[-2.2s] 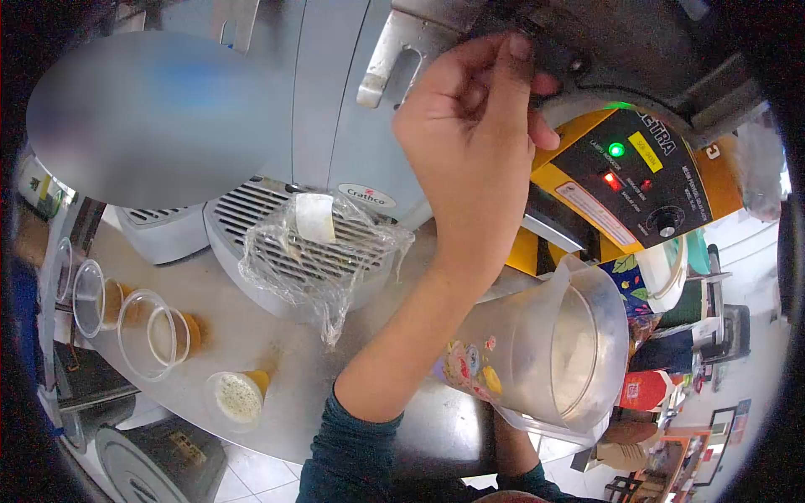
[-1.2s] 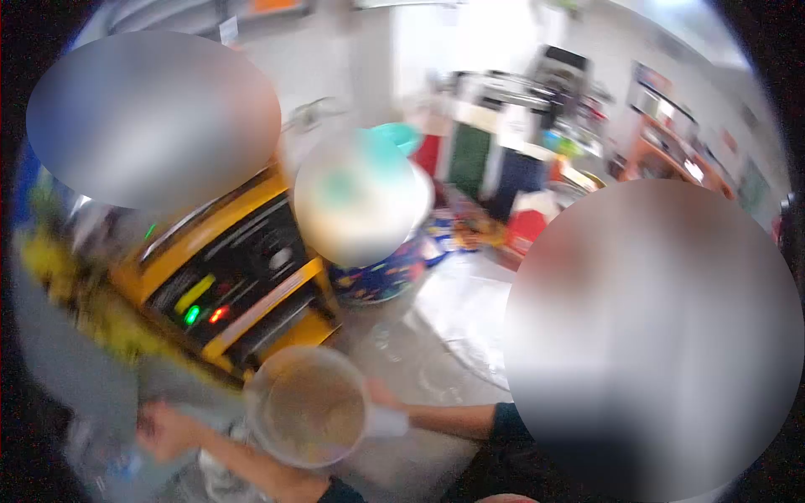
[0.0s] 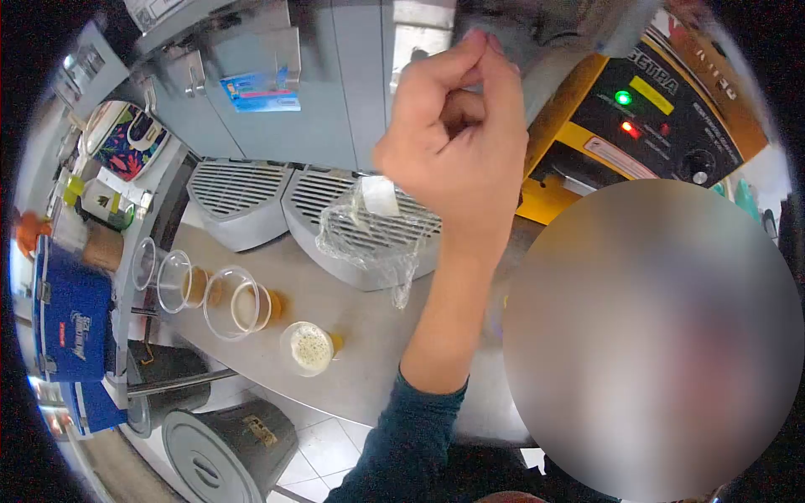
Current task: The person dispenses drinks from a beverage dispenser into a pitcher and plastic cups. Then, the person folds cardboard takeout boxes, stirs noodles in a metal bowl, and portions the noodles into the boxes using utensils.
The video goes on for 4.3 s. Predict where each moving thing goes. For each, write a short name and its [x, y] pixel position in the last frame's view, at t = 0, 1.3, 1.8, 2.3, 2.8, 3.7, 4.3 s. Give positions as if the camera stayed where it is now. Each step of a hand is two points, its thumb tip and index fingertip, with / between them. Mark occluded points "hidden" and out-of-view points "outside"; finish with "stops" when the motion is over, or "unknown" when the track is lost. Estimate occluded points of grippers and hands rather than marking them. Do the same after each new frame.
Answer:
clear plastic pitcher with flower print: hidden [577, 265] [583, 309] stops
small plastic measuring cup: [311, 347] [311, 347] [311, 347] [327, 342] [346, 314] [404, 117] [399, 133]
clear plastic drink cup: [147, 264] [147, 264] [147, 264] [144, 266] [114, 297] [136, 317] [135, 319]
left hand: [486, 50]/[466, 44] [528, 446]/[529, 451] [249, 415]/[243, 411] [169, 285]/[139, 264] [140, 307]/[112, 290] [159, 328]/[131, 310] [158, 329]/[129, 311]
right hand: [594, 314]/[575, 291] [624, 317]/[609, 288] [475, 455]/[526, 430] [308, 363]/[348, 331] [324, 329]/[365, 299] [380, 127]/[424, 98] [376, 139]/[420, 115]

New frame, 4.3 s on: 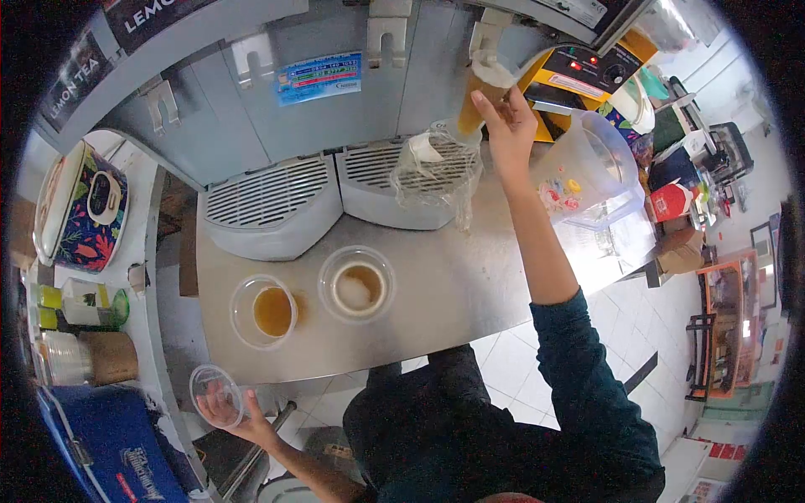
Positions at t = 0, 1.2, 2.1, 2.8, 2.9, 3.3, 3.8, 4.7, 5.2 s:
small plastic measuring cup: [483, 92] [488, 95] [516, 210] [513, 221] [510, 219] [501, 118] [477, 90] [488, 79] [486, 71]
clear plastic drink cup: [216, 396] [215, 413] [481, 229] [466, 240] [466, 240] [468, 257] [465, 271] stops
left hand: [245, 391]/[198, 397] [248, 406]/[194, 410] [492, 260]/[447, 208] [485, 263]/[439, 221] [488, 262]/[439, 220] [490, 278]/[441, 238] [484, 288]/[445, 253] [479, 299]/[434, 255] [467, 311]/[425, 273]
right hand: [475, 96]/[487, 80] [476, 106]/[491, 84] [534, 221]/[532, 188] [526, 230]/[515, 212] [521, 230]/[519, 206] [487, 141]/[498, 110] [466, 92]/[475, 73] [476, 80]/[491, 59] [474, 78]/[487, 60]

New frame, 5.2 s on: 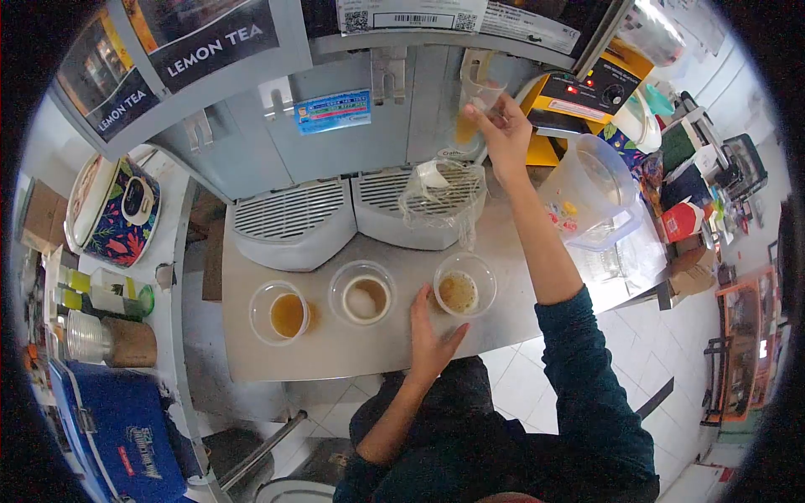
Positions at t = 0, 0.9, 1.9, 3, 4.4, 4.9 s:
small plastic measuring cup: [475, 104] [502, 158] [502, 241] [469, 144] stops
left hand: [465, 325]/[426, 288] [461, 327]/[430, 292] [479, 312]/[438, 267] [503, 129]/[496, 83] [520, 127]/[512, 118] [482, 165]/[460, 167]
right hand: [468, 110]/[482, 91] [494, 181]/[508, 143] [502, 253]/[504, 222] [524, 92]/[510, 77] [520, 81]/[499, 96] [501, 174]/[503, 165]

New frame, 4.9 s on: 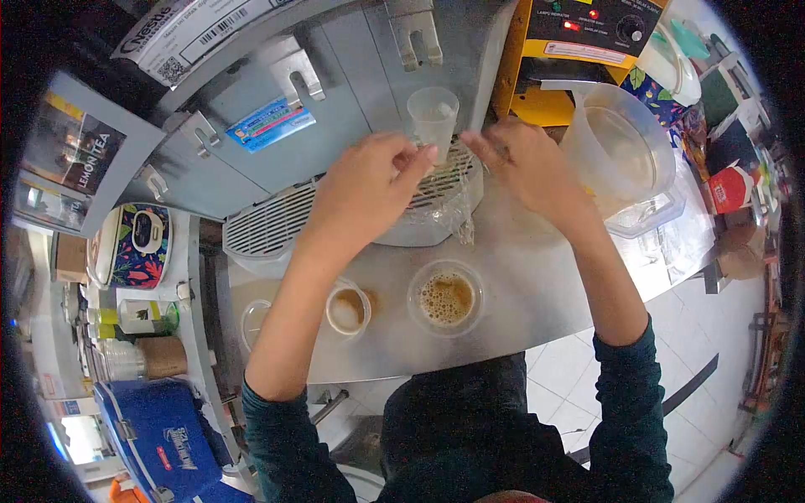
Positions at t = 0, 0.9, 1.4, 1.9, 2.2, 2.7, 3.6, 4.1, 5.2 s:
left hand: [431, 158]/[409, 162] [429, 49]/[419, 12] [410, 42]/[412, 33] [407, 47]/[405, 30] [419, 114]/[402, 110] [390, 176]/[378, 161] [425, 34]/[408, 22] [452, 4]/[436, 1] [456, 124]/[434, 126]
right hand: [475, 158]/[484, 141] [426, 25]/[403, 23] [411, 26]/[405, 28] [392, 57]/[409, 25] [450, 108]/[471, 77] [503, 190]/[505, 171] [493, 106]/[488, 78] [472, 20]/outside [494, 193]/[484, 174]

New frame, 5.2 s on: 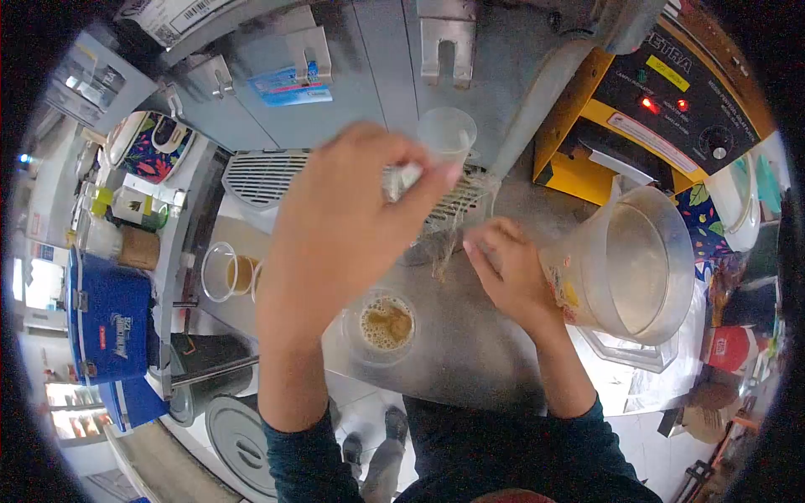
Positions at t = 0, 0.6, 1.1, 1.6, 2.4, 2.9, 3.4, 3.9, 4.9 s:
left hand: [435, 169]/[414, 161] [424, 145]/[410, 113] [408, 437]/[396, 406] [464, 470]/[467, 443] outside/[564, 491] outside/[557, 489] [594, 494]/[587, 475] [614, 470]/[605, 447] [571, 450]/[573, 422]
right hand: [476, 248]/[477, 224] [478, 189]/[492, 145] [504, 385]/[503, 345] [659, 427]/[664, 416] [724, 418]/[736, 401] [628, 476]/[623, 472] unknown

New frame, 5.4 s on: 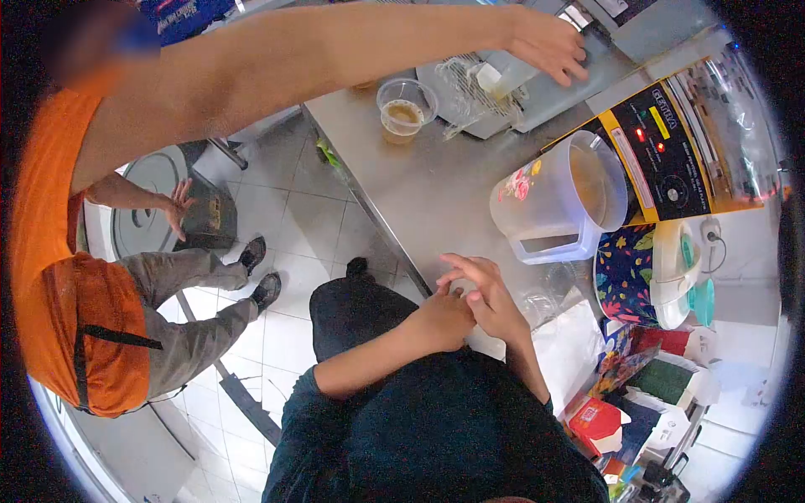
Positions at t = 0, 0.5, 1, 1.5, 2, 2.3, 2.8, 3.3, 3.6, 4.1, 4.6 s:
left hand: [457, 336]/[470, 313] [456, 340]/[466, 317] [455, 343]/[464, 317] [454, 345]/[461, 320] [451, 345]/[459, 322] [450, 347]/[459, 325] [452, 344]/[458, 324] [449, 346]/[451, 327] [447, 344]/[450, 327] [518, 160]/[515, 109] [524, 94]/[499, 60]
right hand: [473, 296]/[452, 255] [483, 298]/[447, 264] [484, 301]/[447, 268] [491, 302]/[443, 276] [483, 307]/[441, 279] [494, 307]/[439, 281] [487, 309]/[440, 282] [463, 304]/[436, 279] [467, 302]/[428, 283] [567, 240]/[583, 249] [599, 242]/[613, 247]

